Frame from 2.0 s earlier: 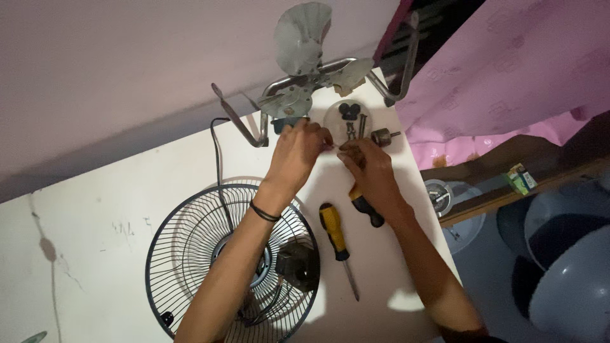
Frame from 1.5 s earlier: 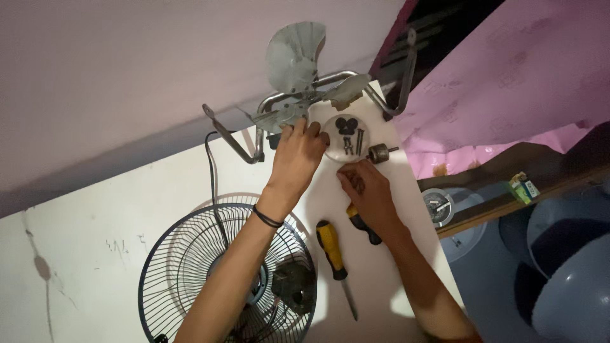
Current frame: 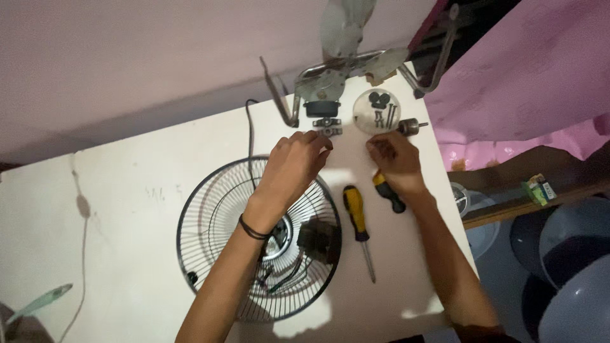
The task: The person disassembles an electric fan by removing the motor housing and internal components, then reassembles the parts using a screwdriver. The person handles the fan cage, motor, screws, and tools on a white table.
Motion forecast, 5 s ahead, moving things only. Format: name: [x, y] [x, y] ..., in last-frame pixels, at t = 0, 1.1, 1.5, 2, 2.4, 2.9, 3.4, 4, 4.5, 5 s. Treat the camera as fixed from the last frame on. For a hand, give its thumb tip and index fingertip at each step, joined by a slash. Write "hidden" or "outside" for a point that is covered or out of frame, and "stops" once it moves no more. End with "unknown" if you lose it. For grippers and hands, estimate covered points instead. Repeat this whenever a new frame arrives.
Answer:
black wire fan cage: [259, 238] [268, 228] [268, 231] [270, 233] [267, 235] [267, 234] [264, 232] [266, 234] [265, 235] [265, 240]
left hand: [325, 153]/[326, 149] [263, 250]/[264, 237] [269, 258]/[270, 247] [271, 264]/[273, 252] [270, 260]/[272, 248] [263, 265]/[264, 253] [261, 259]/[263, 247] [251, 249]/[251, 239] [243, 239]/[240, 223] [206, 243]/[190, 222]
right hand: [369, 148]/[374, 142] [325, 257]/[324, 223] [324, 260]/[323, 226] [326, 257]/[325, 224] [327, 259]/[324, 227] [326, 257]/[326, 220] [325, 256]/[326, 215] [322, 255]/[321, 211] [318, 259]/[316, 211] [308, 262]/[317, 208]

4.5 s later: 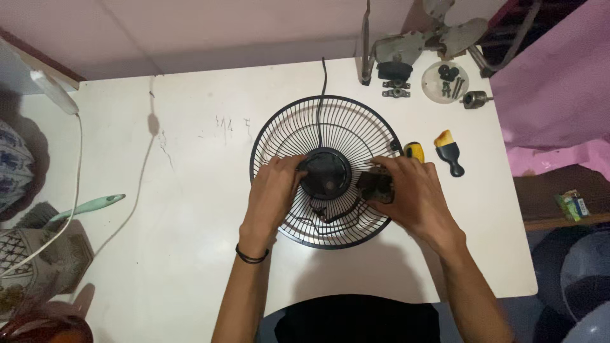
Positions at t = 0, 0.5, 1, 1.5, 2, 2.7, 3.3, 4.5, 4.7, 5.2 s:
fan motor stator block: [376, 186] [378, 180] [366, 180] [361, 177] [334, 181] [327, 183] [325, 188] [330, 186] [330, 186] [323, 187]
left hand: [304, 172]/[302, 158] [271, 166]/[263, 142] [252, 179]/[250, 168] [250, 177]/[245, 163] [249, 179]/[249, 164] [251, 179]/[250, 163] [252, 182]/[250, 167] [246, 185]/[244, 170] stops
right hand: [370, 208]/[377, 161] [365, 204]/[385, 153] [355, 203]/[368, 154] [353, 202]/[361, 150] [336, 200]/[329, 155] [340, 200]/[324, 155] [336, 204]/[319, 161] [349, 210]/[333, 162] [340, 206]/[327, 158] [337, 207]/[315, 160]

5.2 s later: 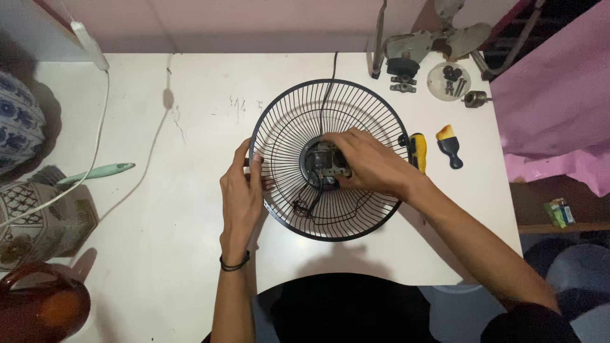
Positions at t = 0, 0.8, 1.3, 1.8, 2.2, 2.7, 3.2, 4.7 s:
left hand: [257, 154]/[254, 139] [260, 155]/[254, 134] [252, 157]/[246, 139] [308, 151]/[293, 121] [344, 174]/[338, 136] [341, 172]/[337, 134] [338, 171]/[334, 134] [331, 177]/[336, 127]
right hand: [341, 186]/[325, 138] [336, 181]/[326, 147] [401, 146]/[422, 126] [396, 155]/[387, 145] [397, 155]/[390, 145] [401, 156]/[390, 148] [401, 155]/[393, 142] [405, 161]/[396, 146]

